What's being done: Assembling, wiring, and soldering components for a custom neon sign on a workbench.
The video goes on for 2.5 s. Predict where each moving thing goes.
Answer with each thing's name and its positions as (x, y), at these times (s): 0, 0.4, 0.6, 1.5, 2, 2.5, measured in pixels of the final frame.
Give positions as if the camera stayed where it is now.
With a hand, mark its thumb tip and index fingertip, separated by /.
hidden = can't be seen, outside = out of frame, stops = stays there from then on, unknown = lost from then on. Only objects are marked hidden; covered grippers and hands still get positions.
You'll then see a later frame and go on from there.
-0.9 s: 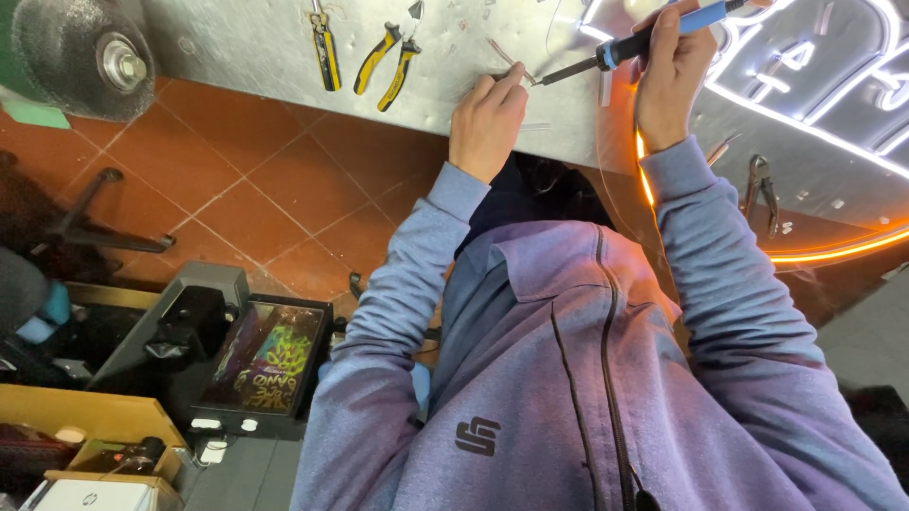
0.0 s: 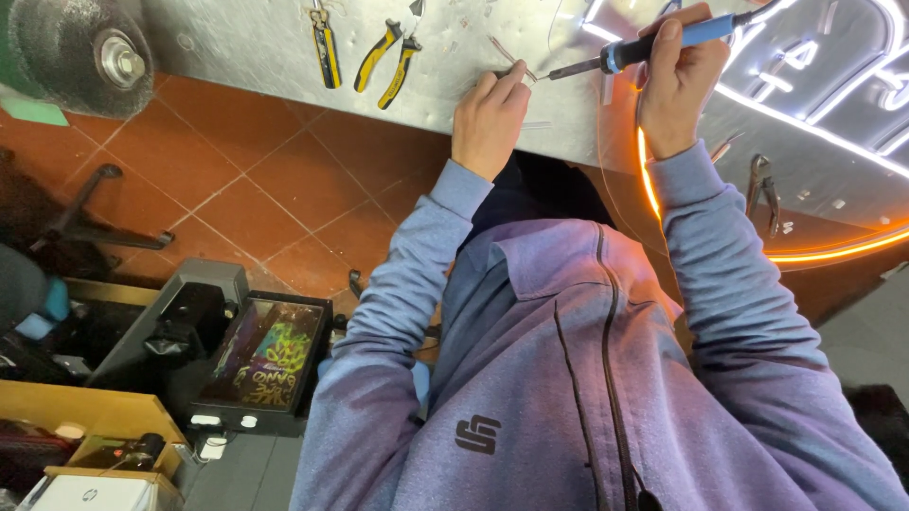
blue soldering iron: (648, 47) (641, 50) (639, 51) (645, 56) (641, 70) (639, 87)
right hand: (668, 24)/(645, 36) (646, 30)/(630, 50) (646, 30)/(629, 46) (661, 32)/(640, 48) (665, 50)/(647, 58) (655, 73)/(642, 77)

